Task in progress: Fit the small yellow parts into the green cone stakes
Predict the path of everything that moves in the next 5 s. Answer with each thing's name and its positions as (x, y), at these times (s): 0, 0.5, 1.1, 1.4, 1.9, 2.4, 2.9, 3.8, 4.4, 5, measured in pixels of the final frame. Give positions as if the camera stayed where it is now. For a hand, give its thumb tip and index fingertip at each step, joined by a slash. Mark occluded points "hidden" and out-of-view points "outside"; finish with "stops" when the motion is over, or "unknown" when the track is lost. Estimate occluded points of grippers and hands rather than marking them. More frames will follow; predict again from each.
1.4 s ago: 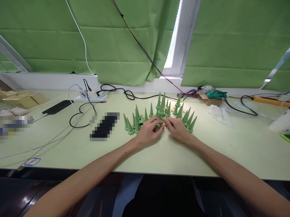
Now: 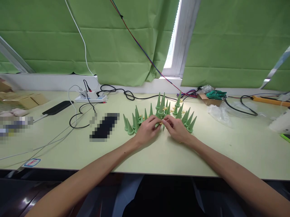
right hand: (163, 121)/(165, 125) (164, 121)/(165, 125) (164, 120)/(169, 126) (164, 119)/(171, 126) (164, 120)/(168, 126) (164, 120)/(171, 127) (164, 120)/(170, 126) (164, 121)/(169, 127) (164, 122)/(167, 127) (164, 121)/(171, 128)

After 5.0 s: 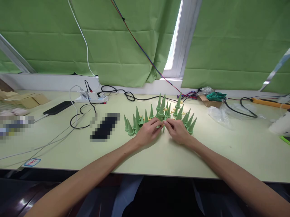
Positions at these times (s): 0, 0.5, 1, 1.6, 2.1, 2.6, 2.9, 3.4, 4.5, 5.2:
left hand: (161, 127)/(163, 127) (161, 128)/(164, 127) (161, 128)/(163, 128) (159, 124)/(160, 121) (160, 125)/(159, 123) (160, 126)/(159, 125) (160, 126)/(158, 122) (158, 129)/(155, 130) (162, 130)/(163, 129) (153, 127)/(154, 129)
right hand: (165, 122)/(172, 129) (164, 121)/(173, 129) (164, 121)/(172, 129) (166, 119)/(170, 126) (166, 119)/(167, 123) (167, 122)/(165, 120) (169, 125)/(166, 121) (170, 127)/(168, 125) (169, 127)/(168, 126) (168, 126)/(167, 125)

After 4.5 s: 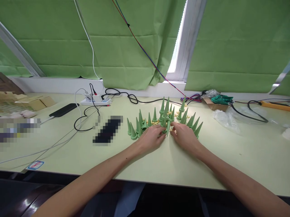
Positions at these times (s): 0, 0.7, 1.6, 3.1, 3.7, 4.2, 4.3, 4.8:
green cone stake: (164, 124) (164, 124) (164, 124) (163, 127) (162, 130) (164, 132) stops
left hand: (165, 134)/(167, 132) (156, 131)/(158, 132) (152, 131)/(158, 132) (165, 125)/(163, 126) (157, 130)/(161, 129) (159, 131)/(160, 134) stops
right hand: (173, 131)/(172, 129) (172, 130)/(171, 128) (171, 130)/(171, 129) (173, 126)/(171, 128) (167, 127)/(165, 127) (166, 130)/(163, 129) (165, 131)/(163, 130) (165, 131)/(165, 132)

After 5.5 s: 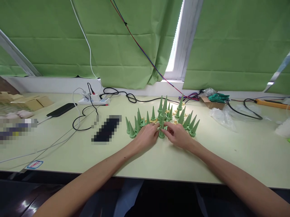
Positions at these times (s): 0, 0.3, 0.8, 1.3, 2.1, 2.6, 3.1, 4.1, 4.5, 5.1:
left hand: (157, 130)/(158, 132) (157, 129)/(160, 130) (156, 130)/(160, 129) (161, 123)/(162, 122) (166, 135)/(166, 120) (165, 135)/(168, 122) (164, 136)/(168, 123) (161, 135)/(165, 124) (162, 134)/(166, 122) (162, 133)/(163, 118)
right hand: (163, 130)/(164, 131) (163, 130)/(164, 132) (163, 130)/(165, 132) (164, 127)/(168, 132) (165, 126)/(169, 133) (165, 127)/(166, 131) (165, 127)/(168, 133) (170, 125)/(168, 124) (170, 130)/(169, 129) (172, 127)/(169, 129)

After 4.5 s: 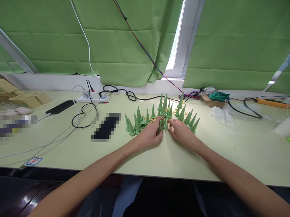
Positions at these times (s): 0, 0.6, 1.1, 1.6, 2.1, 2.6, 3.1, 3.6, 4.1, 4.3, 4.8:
left hand: (161, 133)/(165, 121) (162, 131)/(163, 116) (165, 126)/(163, 125) (162, 123)/(162, 127) (166, 126)/(161, 118) (164, 129)/(156, 132) (162, 119)/(154, 127) (161, 119)/(153, 127) (162, 119)/(153, 127) (162, 119)/(154, 127) (163, 121)/(158, 127)
right hand: (170, 128)/(168, 127) (171, 126)/(169, 127) (170, 119)/(168, 119) (167, 122)/(166, 123) (170, 118)/(170, 122) (170, 118)/(170, 121) (169, 120)/(170, 124) (166, 122)/(168, 127) stops

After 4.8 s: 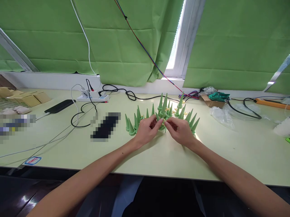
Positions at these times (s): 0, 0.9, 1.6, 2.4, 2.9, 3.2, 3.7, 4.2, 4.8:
green cone stake: (158, 118) (159, 120) (161, 123) (164, 121) (166, 124) (167, 127) (163, 123) stops
left hand: (163, 121)/(157, 127) (163, 121)/(160, 126) (165, 126)/(163, 127) (162, 126)/(163, 121) (162, 120)/(161, 132) (164, 122)/(161, 131) (168, 129)/(160, 128) (166, 128)/(164, 127) (166, 128)/(163, 127)
right hand: (166, 123)/(167, 128) (165, 122)/(169, 129) (167, 122)/(175, 130) (170, 119)/(175, 127) (171, 118)/(172, 124) (171, 119)/(171, 124) (169, 121)/(171, 128) (168, 121)/(173, 129) (169, 119)/(174, 128)

